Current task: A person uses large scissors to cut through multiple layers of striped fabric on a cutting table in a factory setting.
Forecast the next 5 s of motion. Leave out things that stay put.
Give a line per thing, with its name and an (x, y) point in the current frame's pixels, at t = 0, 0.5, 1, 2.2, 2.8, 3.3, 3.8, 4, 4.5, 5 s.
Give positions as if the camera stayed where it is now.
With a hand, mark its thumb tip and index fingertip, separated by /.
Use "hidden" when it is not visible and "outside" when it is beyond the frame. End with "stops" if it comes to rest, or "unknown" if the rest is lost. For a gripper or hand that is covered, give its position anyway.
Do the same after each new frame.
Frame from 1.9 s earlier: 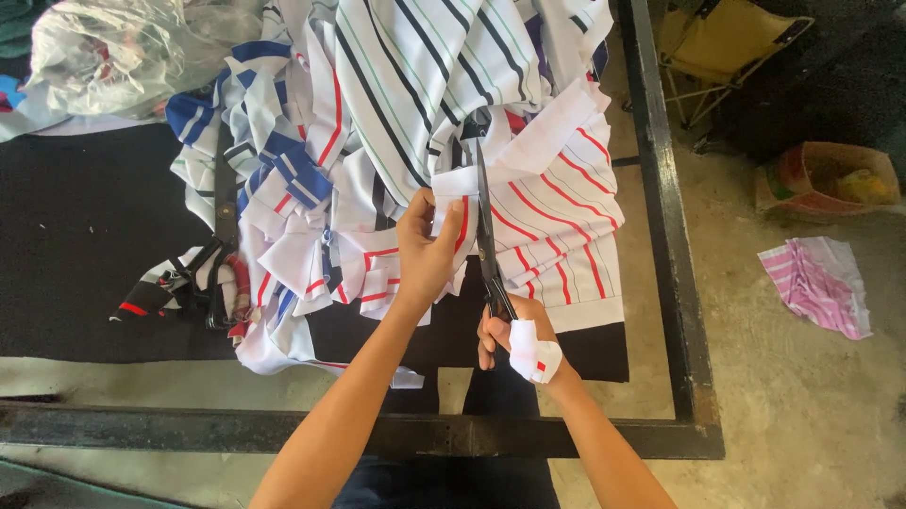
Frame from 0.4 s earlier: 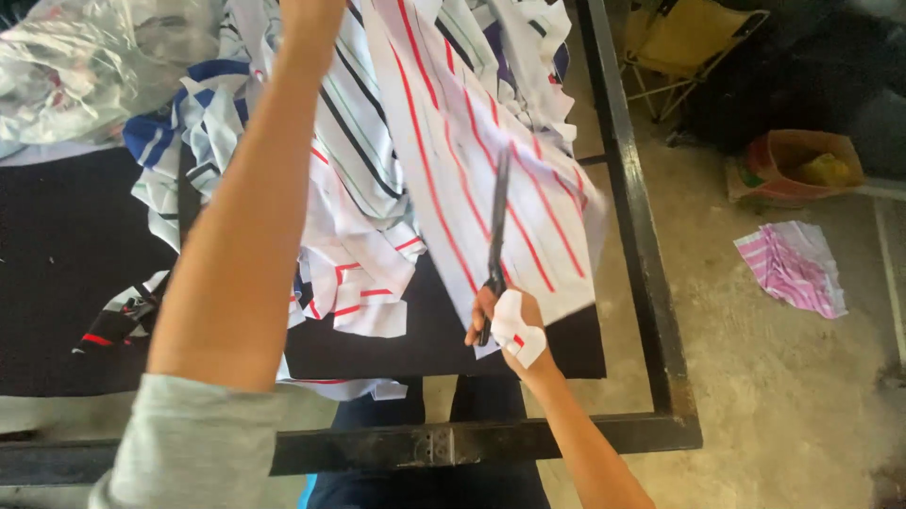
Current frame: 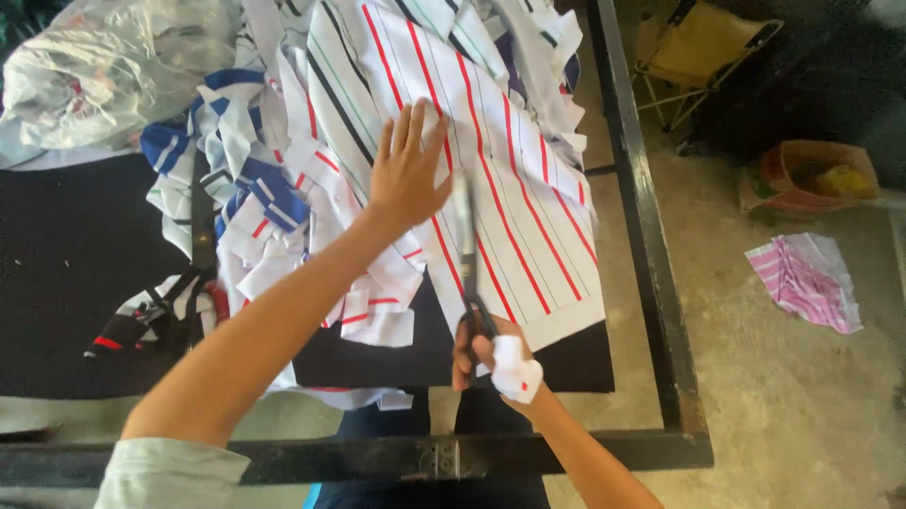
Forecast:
large black scissors: (470, 280) (516, 277) (549, 248) (528, 256) (523, 252) (519, 260) (558, 239) (586, 195) (637, 220) (555, 242)
white fabric panel with red stripes: (495, 198) (492, 221) (490, 260) (478, 216) (478, 207) (481, 203) (485, 198) (478, 204) (488, 205) (483, 196)
left hand: (456, 172)/(446, 116) (490, 104)/(482, 71) (436, 196)/(428, 185) outside outside/(438, 16) unknown
right hand: (475, 346)/(462, 350) (519, 309)/(493, 326) (522, 284)/(514, 293) (488, 296)/(490, 308) (485, 290)/(485, 296) (484, 292)/(487, 301) (580, 307)/(525, 275) (584, 243)/(554, 245) (593, 251)/(615, 276) (565, 302)/(539, 286)

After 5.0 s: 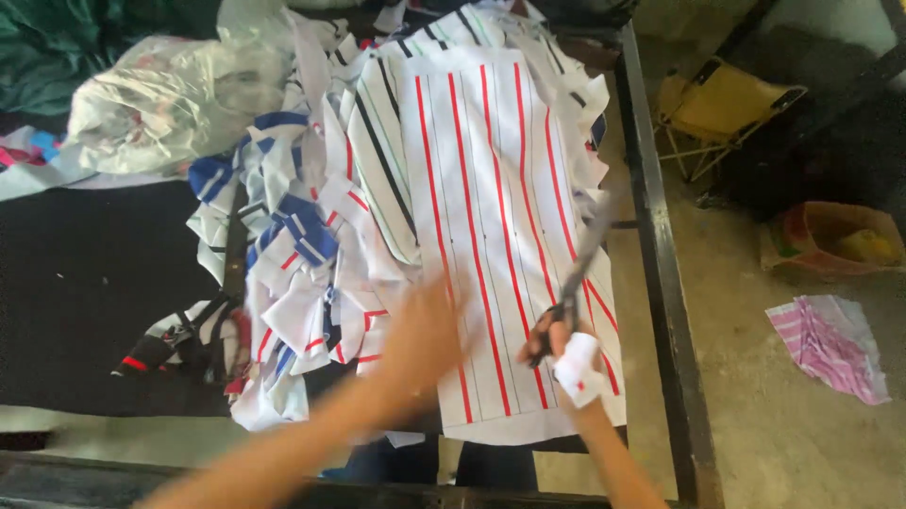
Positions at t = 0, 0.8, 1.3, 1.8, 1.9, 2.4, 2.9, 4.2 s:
large black scissors: (571, 290) (532, 387) (512, 438) (490, 437) (486, 431) (479, 432) (482, 469) (493, 476)
white fabric panel with red stripes: (503, 243) (502, 253) (498, 261) (502, 227) (503, 223) (499, 245) (500, 269) (493, 278)
left hand: (480, 313)/(471, 267) (452, 415)/(439, 417) (453, 349)/(440, 335) (462, 243)/(465, 197) (461, 244)/(465, 192) (474, 299)/(452, 258) (470, 347)/(449, 291) (449, 398)/(424, 369)
right hand: (579, 351)/(553, 332) (542, 437)/(511, 454) outside outside outside (501, 506)/outside outside outside

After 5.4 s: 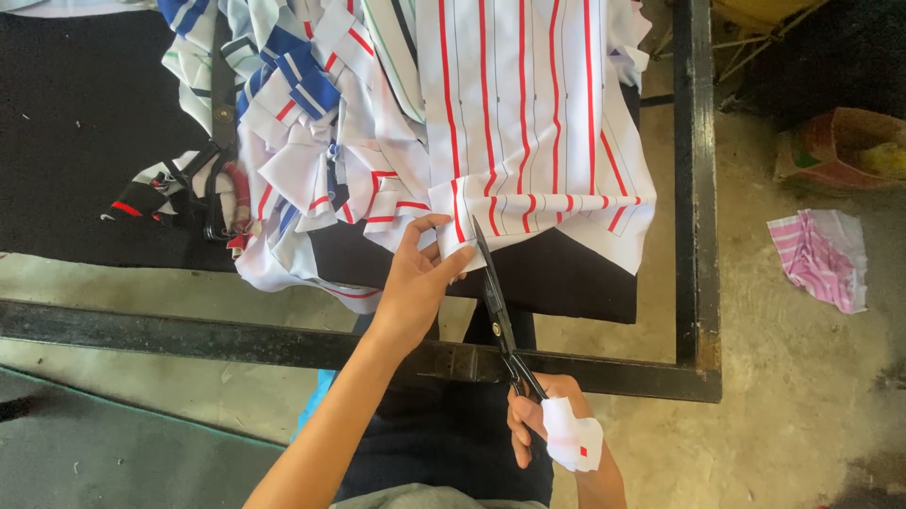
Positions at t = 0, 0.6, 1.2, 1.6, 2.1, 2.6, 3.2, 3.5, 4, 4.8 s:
large black scissors: (500, 328) (502, 330) (503, 323) (502, 322) (503, 324) (507, 321) (513, 313) stops
left hand: (469, 247)/(449, 222) (465, 234)/(449, 220) (479, 252)/(457, 223) (480, 257)/(457, 223) (486, 266)/(462, 227) (490, 265)/(470, 225) (493, 283)/(482, 238) (491, 282)/(486, 239) (477, 226)/(469, 223) (491, 248)/(487, 238)
right hand: (509, 400)/(524, 421) (519, 412)/(524, 418) (532, 404)/(514, 415) (529, 403)/(514, 417) (526, 407)/(515, 418) (536, 400)/(509, 410) (540, 394)/(514, 402) (535, 394)/(521, 407) (524, 402)/(521, 413) (529, 393)/(509, 400)

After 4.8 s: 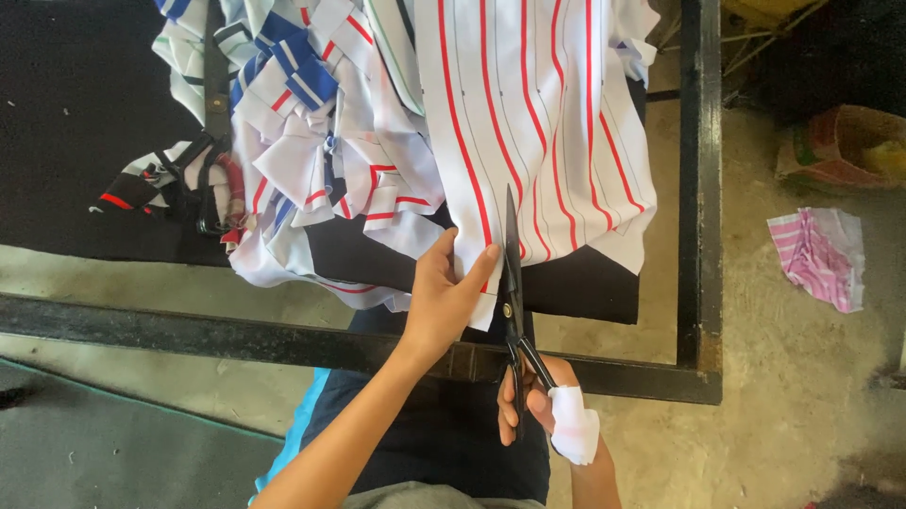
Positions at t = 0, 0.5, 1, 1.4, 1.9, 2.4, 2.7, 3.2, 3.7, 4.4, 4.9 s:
large black scissors: (511, 311) (510, 310) (510, 309) (508, 313) (511, 306) (510, 302) (511, 301) (514, 304) (512, 298) (512, 299) (510, 287)
left hand: (494, 247)/(490, 236) (495, 247)/(495, 236) (495, 248)/(494, 236) (492, 210)/(490, 231) (490, 228)/(492, 227) (493, 235)/(491, 225) (490, 231)/(490, 229) (495, 221)/(483, 229) (494, 232)/(484, 239) (488, 191)/(487, 207) (470, 215)/(467, 229)
right hand: (531, 396)/(510, 401) (526, 395)/(509, 403) (521, 393)/(511, 404) (518, 402)/(510, 408) (533, 396)/(504, 397) (526, 384)/(506, 395) (515, 383)/(511, 394) (528, 390)/(512, 396) (528, 382)/(517, 391) (522, 386)/(513, 393) (527, 374)/(513, 379)

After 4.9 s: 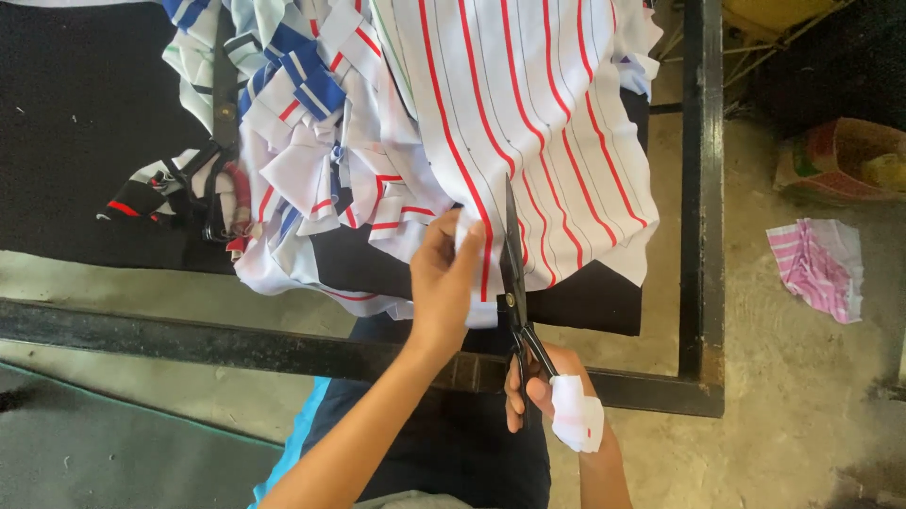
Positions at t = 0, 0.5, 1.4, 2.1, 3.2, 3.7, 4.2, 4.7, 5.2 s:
large black scissors: (514, 300) (513, 299) (512, 298) (508, 301) (505, 301) (509, 300) (505, 285) (504, 281) (507, 288)
left hand: (475, 228)/(473, 241) (486, 219)/(453, 209) (485, 226)/(470, 220) (461, 209)/(466, 234) (457, 219)/(468, 247) (461, 201)/(460, 228) (458, 187)/(466, 214) (458, 190)/(467, 215) (467, 181)/(454, 216)
right hand: (532, 387)/(516, 391) (526, 384)/(513, 388) (532, 381)/(517, 390) (517, 386)/(517, 394) (518, 383)/(507, 390) (510, 382)/(520, 393) (525, 370)/(503, 372) (518, 361)/(509, 374) (506, 365)/(520, 378)

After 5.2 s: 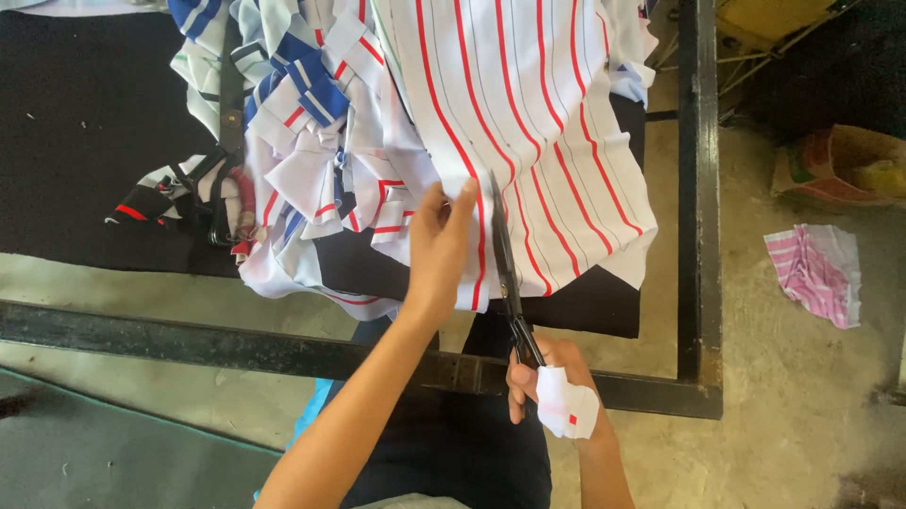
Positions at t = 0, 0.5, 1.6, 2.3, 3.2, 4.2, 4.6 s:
large black scissors: (508, 290) (507, 278) (508, 280) (509, 279) (506, 271) (506, 275) (503, 265)
left hand: (469, 184)/(456, 219) (461, 197)/(471, 204) (468, 195)/(472, 199) (465, 183)/(454, 219) (466, 198)/(463, 204) (470, 173)/(472, 183) (469, 197)/(483, 181)
right hand: (507, 366)/(521, 379) (520, 352)/(511, 361) (520, 358)/(510, 366) (504, 355)/(525, 369) (521, 345)/(515, 361) (523, 349)/(511, 360) (524, 334)/(505, 351)

